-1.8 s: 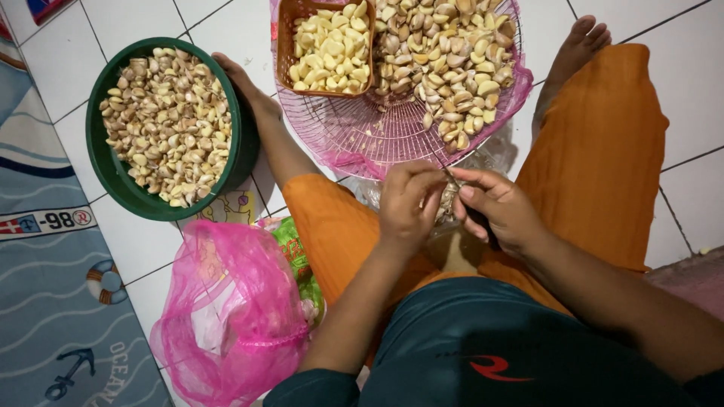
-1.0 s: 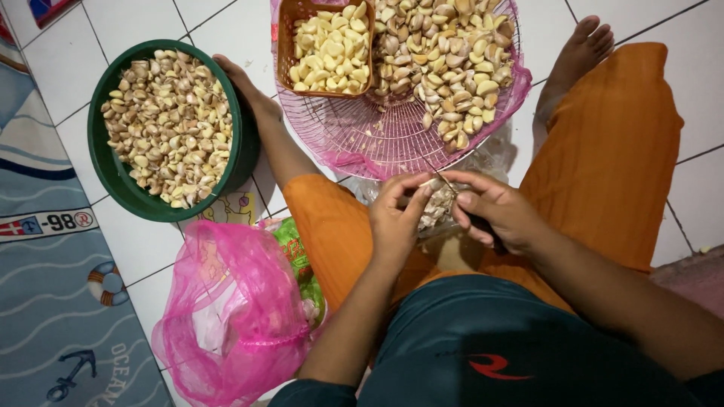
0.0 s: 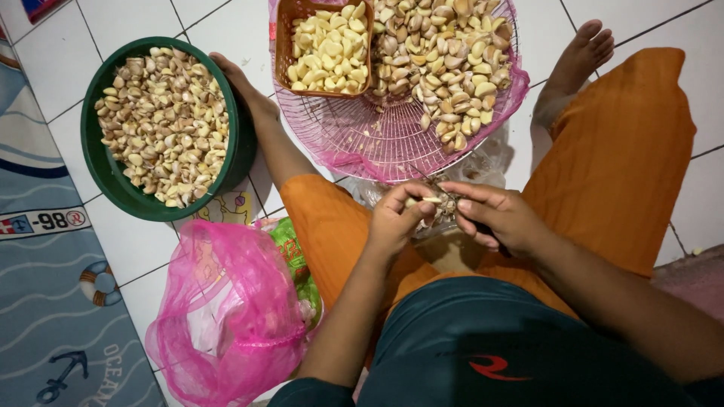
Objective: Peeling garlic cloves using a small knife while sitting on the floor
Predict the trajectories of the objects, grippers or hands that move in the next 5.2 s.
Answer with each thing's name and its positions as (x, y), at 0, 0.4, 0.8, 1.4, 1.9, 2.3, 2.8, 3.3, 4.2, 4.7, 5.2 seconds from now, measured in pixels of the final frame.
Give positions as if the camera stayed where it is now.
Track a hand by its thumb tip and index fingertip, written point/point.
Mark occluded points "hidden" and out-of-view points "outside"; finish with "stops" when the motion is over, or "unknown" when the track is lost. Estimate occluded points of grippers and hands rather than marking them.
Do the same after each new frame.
small knife: (462, 205) (461, 196) (467, 198) (442, 207) (444, 205) (447, 191) (440, 187) (448, 187) (498, 190) (443, 185) (452, 189)
garlic clove: hidden hidden hidden hidden hidden (426, 163) (431, 181) (433, 183) (440, 196) (439, 182) (445, 183)
left hand: (430, 205)/(429, 196) (428, 197)/(430, 181) (434, 194)/(436, 178) (318, 35)/(317, 31) (429, 129)/(418, 130) (415, 172)/(420, 160) (424, 188)/(427, 184) (428, 189)/(427, 181) (438, 195)/(444, 176) (434, 191)/(429, 182) (446, 191)/(435, 180)
right hand: (463, 205)/(443, 184) (472, 201)/(454, 178) (476, 198)/(458, 174) (455, 223)/(438, 193) (455, 221)/(443, 199) (462, 210)/(454, 162) (456, 206)/(441, 169) (461, 203)/(445, 171) (506, 165)/(497, 139) (454, 201)/(444, 172) (466, 197)/(453, 176)

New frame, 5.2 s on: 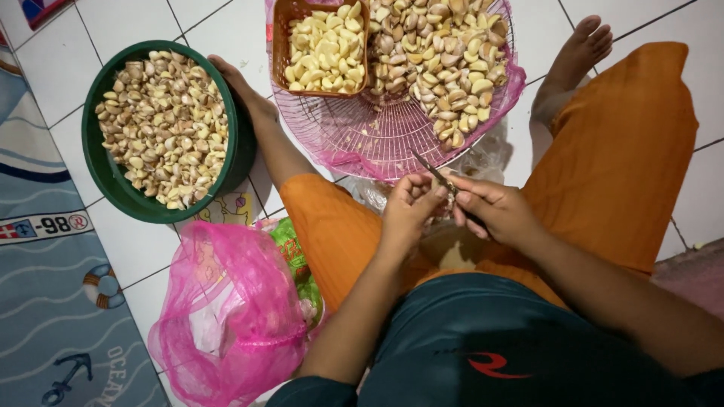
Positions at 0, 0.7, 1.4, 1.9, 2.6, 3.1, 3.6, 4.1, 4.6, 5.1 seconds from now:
small knife: (448, 187) (438, 187) (432, 191) (435, 204) (430, 193) (430, 188) (424, 177) (461, 173) (501, 169) (468, 206)
brown basket of peeled garlic: (321, 46) (321, 46) (321, 46) (321, 46) (321, 46) (349, 14) (315, 30) (331, 54) stops
left hand: (442, 189)/(432, 178) (315, 134)/(214, 63) (407, 173)/(404, 170) (411, 178)/(399, 182) (323, 166)/(323, 169) (332, 43)/(311, 56) (297, 78)/(294, 72) (323, 111)/(313, 99) (367, 147)/(369, 135) (422, 207)/(422, 202)
right hand: (461, 195)/(449, 174) (455, 204)/(445, 176) (454, 210)/(437, 187) (451, 219)/(435, 198) (448, 208)/(429, 185) (452, 204)/(431, 181) (441, 197)/(443, 209) (440, 186)/(435, 185) (506, 124)/(498, 99) (485, 212)/(480, 204)

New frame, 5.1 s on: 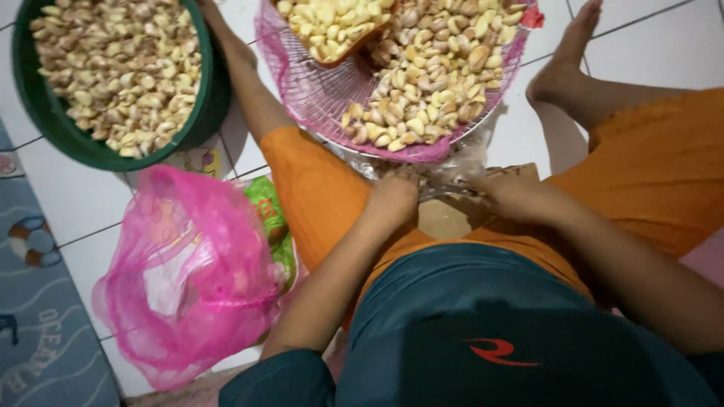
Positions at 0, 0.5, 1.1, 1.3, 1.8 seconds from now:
small knife: (462, 191) (497, 146) (526, 116) (541, 100) (522, 108)
clear plastic bag of garlic skins: (432, 172) (455, 154) (454, 163) (440, 153) (444, 164)
left hand: (414, 189)/(413, 185) (440, 188)/(440, 179) (456, 175)/(453, 175) (459, 172)/(456, 171) (431, 158)/(422, 165)
right hand: (479, 199)/(474, 191) (506, 155)/(505, 133) (529, 129)/(531, 102) (528, 114)/(533, 113) (504, 124)/(503, 109)

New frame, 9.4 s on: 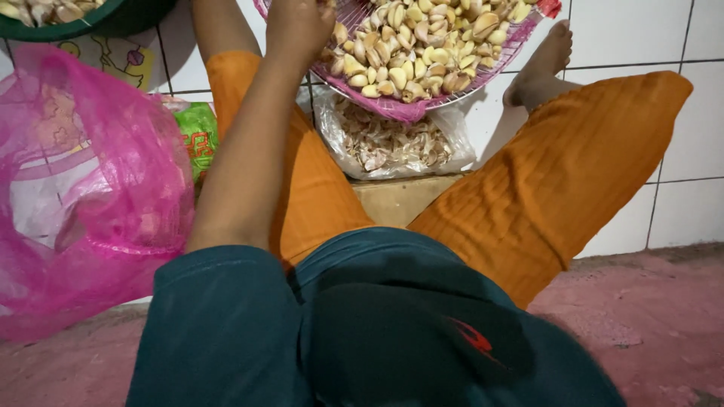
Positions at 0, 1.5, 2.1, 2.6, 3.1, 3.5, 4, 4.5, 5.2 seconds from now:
small knife: hidden (435, 150) (439, 146) (452, 142) (486, 128) (451, 152) (442, 161) (453, 140) (456, 168)
garlic clove: hidden (427, 123) (435, 129) (438, 134) (423, 129) (418, 137) (411, 149) (432, 128) (422, 139)
left hand: (327, 9)/(321, 3) (423, 137)/(425, 123) (433, 143)/(426, 133) (432, 140)/(439, 123) (422, 137)/(422, 117) (414, 140)/(415, 124) (406, 118)/(411, 116) (411, 116)/(416, 108) (418, 143)/(418, 132)
right hand: outside (451, 166)/(445, 121) (445, 167)/(439, 126) (465, 155)/(455, 127) (492, 135)/(487, 107) (460, 163)/(448, 132) (450, 171)/(439, 140) (461, 154)/(458, 121) (457, 164)/(448, 136)

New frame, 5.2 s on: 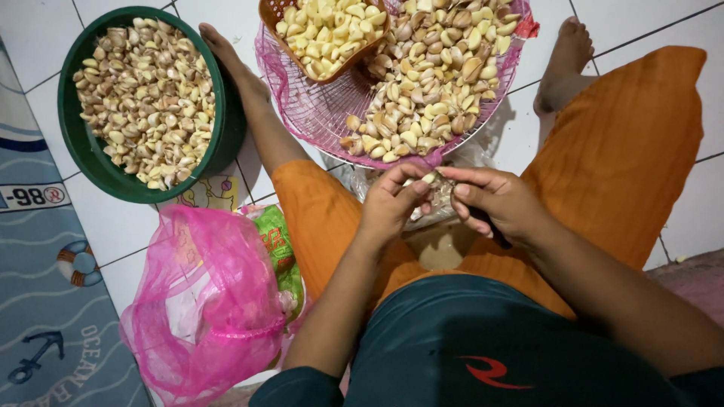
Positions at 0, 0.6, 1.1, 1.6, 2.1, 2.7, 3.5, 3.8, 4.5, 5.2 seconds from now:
small knife: (462, 194) (479, 186) (468, 187) (456, 188) (444, 189) (448, 192) (444, 190) (440, 185) (437, 209) (423, 197)
garlic clove: (428, 179) (409, 178) hidden hidden hidden hidden hidden hidden hidden hidden
garlic clove: hidden hidden hidden (363, 117) (418, 177) (425, 188) (419, 186) (413, 185) hidden hidden
left hand: (425, 183)/(424, 174) (408, 177)/(409, 160) (362, 109)/(353, 116) (360, 122)/(363, 106) (423, 191)/(415, 168) (426, 197)/(422, 183) (418, 192)/(408, 180) (424, 198)/(416, 171) (340, 137)/(337, 137) (417, 206)/(411, 170)
right hand: (461, 191)/(444, 171) (478, 168)/(466, 139) (437, 210)/(423, 197) (445, 209)/(429, 182) (452, 202)/(431, 166) (458, 193)/(439, 170) (453, 194)/(434, 171) (453, 193)/(437, 171) (434, 219)/(422, 200) (441, 213)/(426, 168)

